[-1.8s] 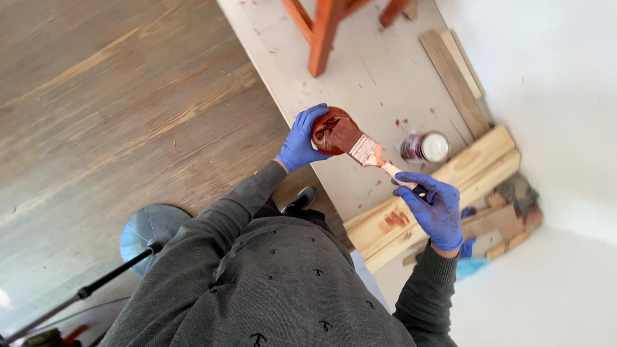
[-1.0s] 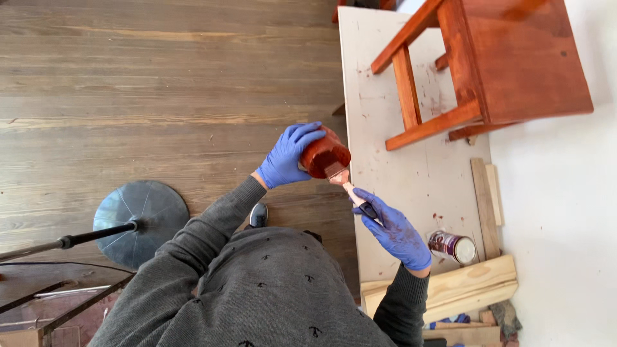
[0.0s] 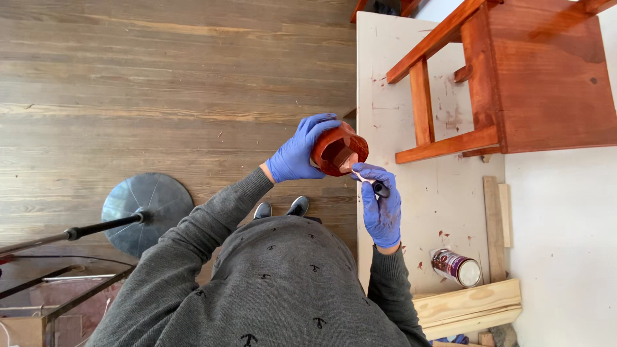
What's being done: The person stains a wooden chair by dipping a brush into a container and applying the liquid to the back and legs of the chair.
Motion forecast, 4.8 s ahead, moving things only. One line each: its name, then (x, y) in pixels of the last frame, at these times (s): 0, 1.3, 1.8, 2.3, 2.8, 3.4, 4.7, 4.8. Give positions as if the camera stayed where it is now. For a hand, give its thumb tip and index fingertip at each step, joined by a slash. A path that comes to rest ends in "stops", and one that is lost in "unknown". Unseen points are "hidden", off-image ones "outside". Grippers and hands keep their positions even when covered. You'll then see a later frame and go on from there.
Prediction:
plastic cup of red-brown stain: (338, 148) (362, 77) (361, 97) (388, 104) (405, 110) (411, 87) (427, 48) (424, 51)
paintbrush with black-tipped handle: (355, 170) (385, 65) (378, 78) (416, 92) (432, 118) (450, 100) (448, 60) (443, 60)
left hand: (328, 173)/(339, 126) (347, 95)/(376, 62) (343, 107)/(377, 89) (365, 117)/(404, 95) (384, 125)/(420, 99) (396, 109)/(423, 72) (405, 73)/(443, 23) (401, 74)/(440, 29)
right hand: (363, 180)/(361, 172) (383, 56)/(385, 59) (387, 70)/(386, 74) (431, 90)/(426, 92) (442, 119)/(452, 118) (462, 104)/(461, 103) (451, 74)/(458, 75) (445, 73)/(453, 74)

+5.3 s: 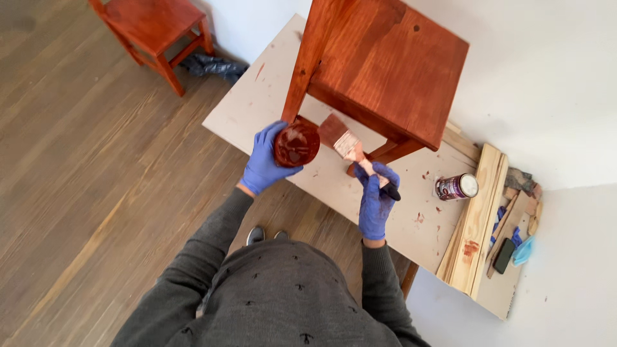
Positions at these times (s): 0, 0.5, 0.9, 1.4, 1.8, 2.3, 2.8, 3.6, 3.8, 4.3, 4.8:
plastic cup of red-brown stain: (296, 145) (281, 144) (285, 138) (277, 133) (277, 137) (290, 138) (291, 135) (279, 131) (272, 133) (266, 134) (260, 132)
paintbrush with black-tipped handle: (358, 156) (336, 136) (350, 139) (328, 136) (376, 159) (369, 161) (376, 164) (327, 133) (303, 125) (320, 137) (357, 155)
left hand: (303, 171)/(286, 125) (294, 166)/(275, 132) (290, 164)/(278, 123) (275, 156)/(275, 116) (273, 162)/(277, 122) (283, 162)/(290, 119) (285, 159)/(293, 117) (271, 149)/(282, 116) (265, 153)/(273, 121) (258, 159)/(268, 130) (260, 156)/(261, 117)
right hand: (376, 175)/(380, 170) (336, 150)/(342, 146) (349, 149)/(351, 149) (322, 151)/(326, 152) (369, 171)/(374, 173) (358, 165)/(364, 168) (361, 170)/(364, 167) (315, 142)/(314, 141) (295, 139)/(295, 139) (313, 151)/(313, 151) (346, 165)/(346, 166)

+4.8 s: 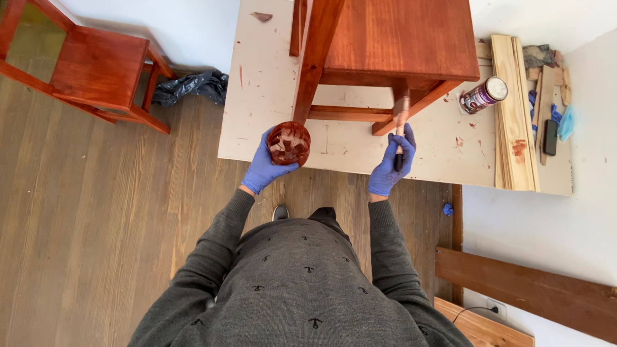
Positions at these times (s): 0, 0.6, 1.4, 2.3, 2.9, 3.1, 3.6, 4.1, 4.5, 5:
plastic cup of red-brown stain: (288, 145) (298, 146) (302, 145) (296, 149) (291, 149) (290, 147) (296, 147) (299, 149) stops
paintbrush with black-tipped handle: (400, 123) (354, 120) (374, 124) (381, 126) (406, 124) (427, 126) (344, 125) (334, 124) (353, 123) (348, 122)
left hand: (301, 168)/(280, 129) (309, 172)/(292, 130) (309, 170)/(293, 128) (305, 172)/(287, 133) (299, 172)/(280, 134) (298, 171)/(280, 132) (300, 172)/(287, 132) (301, 174)/(288, 132) (308, 175)/(291, 131) (309, 176)/(293, 134)
right hand: (393, 138)/(394, 140) (350, 136)/(349, 137) (367, 141)/(368, 140) (371, 144)/(373, 141) (397, 140)/(398, 138) (416, 143)/(416, 143) (345, 149)/(345, 147) (334, 145)/(335, 144) (352, 147)/(352, 144) (347, 146)/(348, 142)

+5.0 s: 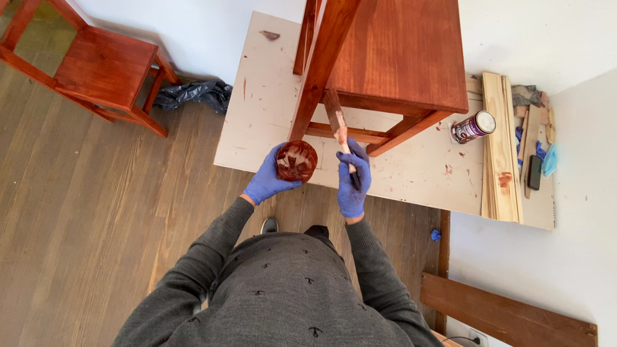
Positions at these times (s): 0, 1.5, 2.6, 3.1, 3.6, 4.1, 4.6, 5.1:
plastic cup of red-brown stain: (296, 162) (325, 157) (318, 199) (305, 241) (315, 236) (335, 204) (332, 193) (316, 194)
paintbrush with black-tipped handle: (341, 138) (411, 136) (419, 153) (398, 160) (394, 159) (393, 171) (388, 157) (369, 156)
left hand: (300, 187)/(288, 144) (334, 182)/(316, 142) (333, 222)/(303, 187) (322, 262)/(289, 229) (329, 259)/(300, 226) (348, 227)/(324, 192) (345, 215)/(318, 181) (334, 213)/(302, 184)
right hand: (338, 160)/(340, 156) (409, 152)/(412, 153) (408, 170)/(415, 171) (387, 165)/(393, 168) (382, 167)/(387, 169) (384, 184)/(389, 186) (379, 170)/(383, 170) (363, 168)/(366, 167)

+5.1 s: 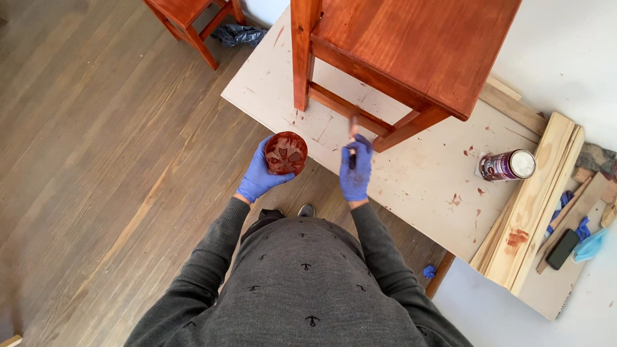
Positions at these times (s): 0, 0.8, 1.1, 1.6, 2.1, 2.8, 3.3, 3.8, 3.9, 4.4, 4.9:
plastic cup of red-brown stain: (285, 153) (295, 130) (283, 115) (265, 107) (274, 112) (269, 110) (259, 114) (259, 125) (266, 134) (259, 156) (249, 174)
paintbrush with black-tipped handle: (354, 138) (372, 141) (346, 123) (338, 126) (320, 119) (311, 115) (314, 132) (335, 142) (341, 149) (312, 128) (318, 136)
left hand: (294, 179)/(276, 139) (296, 157)/(289, 112) (284, 143)/(281, 98) (262, 133)/(263, 90) (267, 137)/(273, 96) (263, 135)/(268, 95) (256, 138)/(255, 98) (268, 148)/(252, 110) (275, 156)/(258, 119) (278, 177)/(244, 144) (267, 194)/(234, 164)
right hand: (342, 148)/(346, 148) (366, 146)/(368, 146) (334, 131)/(337, 129) (330, 133)/(330, 133) (314, 129)/(314, 128) (306, 125)/(307, 125) (301, 144)/(306, 144) (326, 158)/(328, 159) (328, 163)/(332, 163) (304, 150)/(309, 147) (308, 155)/(315, 153)

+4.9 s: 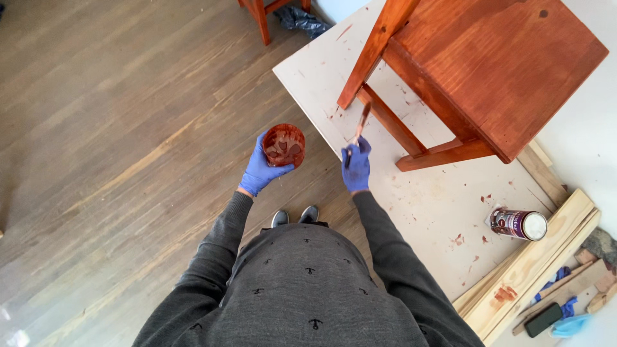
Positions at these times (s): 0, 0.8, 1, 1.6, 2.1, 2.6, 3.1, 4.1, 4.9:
plastic cup of red-brown stain: (283, 146) (300, 147) (298, 145) (307, 147) (298, 144) (298, 127) (290, 119) (296, 107) (300, 111)
paintbrush with black-tipped handle: (358, 133) (355, 157) (352, 148) (370, 143) (354, 136) (352, 135) (352, 130) (364, 134) (391, 164)
left hand: (294, 170)/(273, 131) (309, 171)/(291, 130) (310, 168)/(289, 129) (318, 170)/(299, 130) (308, 167)/(290, 128) (305, 151)/(294, 110) (292, 143)/(289, 103) (289, 132)/(299, 93) (293, 136)/(303, 97)
right hand: (342, 148)/(349, 148) (339, 172)/(348, 168) (334, 171)/(347, 160) (363, 160)/(370, 143) (351, 150)/(353, 143) (348, 139)/(347, 138) (348, 135)/(348, 134) (360, 142)/(361, 138) (385, 168)/(384, 165)

